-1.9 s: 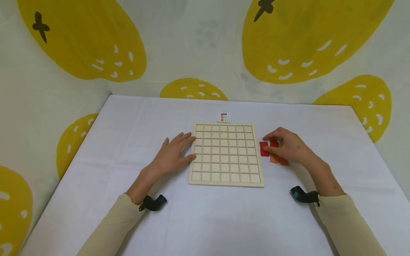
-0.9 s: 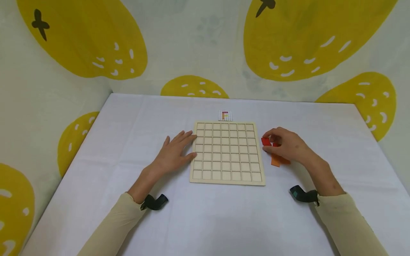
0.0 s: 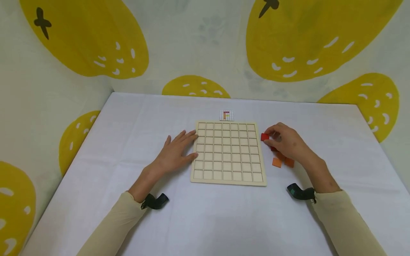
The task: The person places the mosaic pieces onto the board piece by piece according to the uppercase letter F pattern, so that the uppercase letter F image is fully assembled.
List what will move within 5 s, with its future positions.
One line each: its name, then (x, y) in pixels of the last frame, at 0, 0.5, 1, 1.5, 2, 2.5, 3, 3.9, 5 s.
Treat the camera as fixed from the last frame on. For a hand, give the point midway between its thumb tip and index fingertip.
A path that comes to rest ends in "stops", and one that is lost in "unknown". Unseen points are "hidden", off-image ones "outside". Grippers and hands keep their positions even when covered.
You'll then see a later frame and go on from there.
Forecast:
red square mosaic tile: (265, 137) (258, 132) (251, 132) (242, 134) (235, 135) (229, 136) (223, 137) (219, 136) (218, 133)
right hand: (269, 139) (263, 134) (255, 134) (246, 135) (240, 136) (232, 137) (226, 138) (222, 138) (223, 135)

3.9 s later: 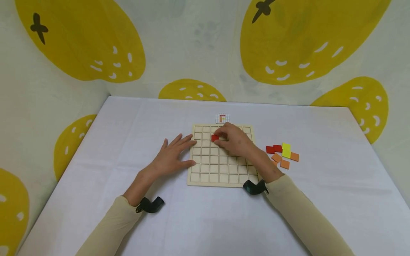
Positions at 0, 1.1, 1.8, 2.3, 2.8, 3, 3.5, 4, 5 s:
right hand: (218, 140) (219, 137) (230, 137) (240, 138) (250, 138) (253, 139) (261, 141) (270, 146) (274, 149)

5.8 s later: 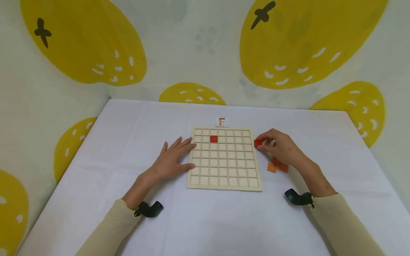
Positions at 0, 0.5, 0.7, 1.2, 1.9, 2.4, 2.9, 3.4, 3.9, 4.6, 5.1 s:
red square mosaic tile: (258, 143) (245, 141) (241, 141) (234, 141) (225, 140) stops
right hand: (263, 145) (248, 143) (245, 143) (237, 142) (228, 142) (225, 141) (225, 140) (226, 140) (230, 139) (244, 140) (253, 142)

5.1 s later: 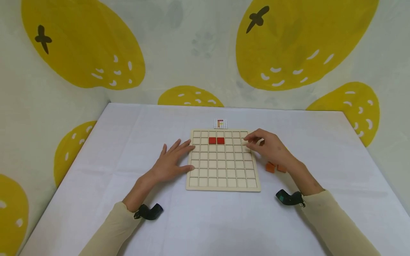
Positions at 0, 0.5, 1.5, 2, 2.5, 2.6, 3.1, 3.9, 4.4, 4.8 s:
red square mosaic tile: (275, 152) (275, 152) (275, 152) (275, 153) (275, 151) (274, 151) (266, 145) (249, 141) (240, 141) (236, 141)
right hand: (251, 143) (258, 147) (275, 151) (278, 153) (278, 154) (277, 154) (270, 148) (253, 142) (243, 143) (238, 142)

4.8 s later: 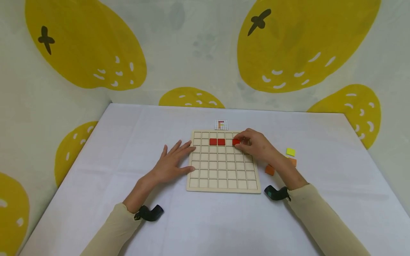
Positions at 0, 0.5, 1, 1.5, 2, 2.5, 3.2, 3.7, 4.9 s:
right hand: (239, 143) (235, 143) (233, 143) (234, 143) (243, 143) (251, 145) (262, 153) (268, 162) (270, 166)

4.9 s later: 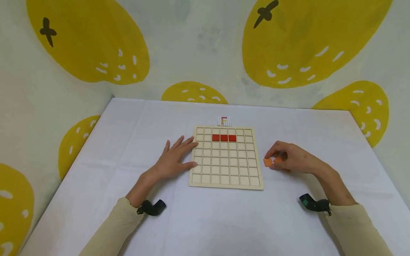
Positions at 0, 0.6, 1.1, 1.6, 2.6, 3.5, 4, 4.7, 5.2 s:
orange square mosaic tile: (268, 162) (265, 155) (255, 146) (245, 142) (228, 142) (218, 144) stops
right hand: (273, 163) (271, 156) (260, 147) (248, 144) (231, 144) (222, 145) stops

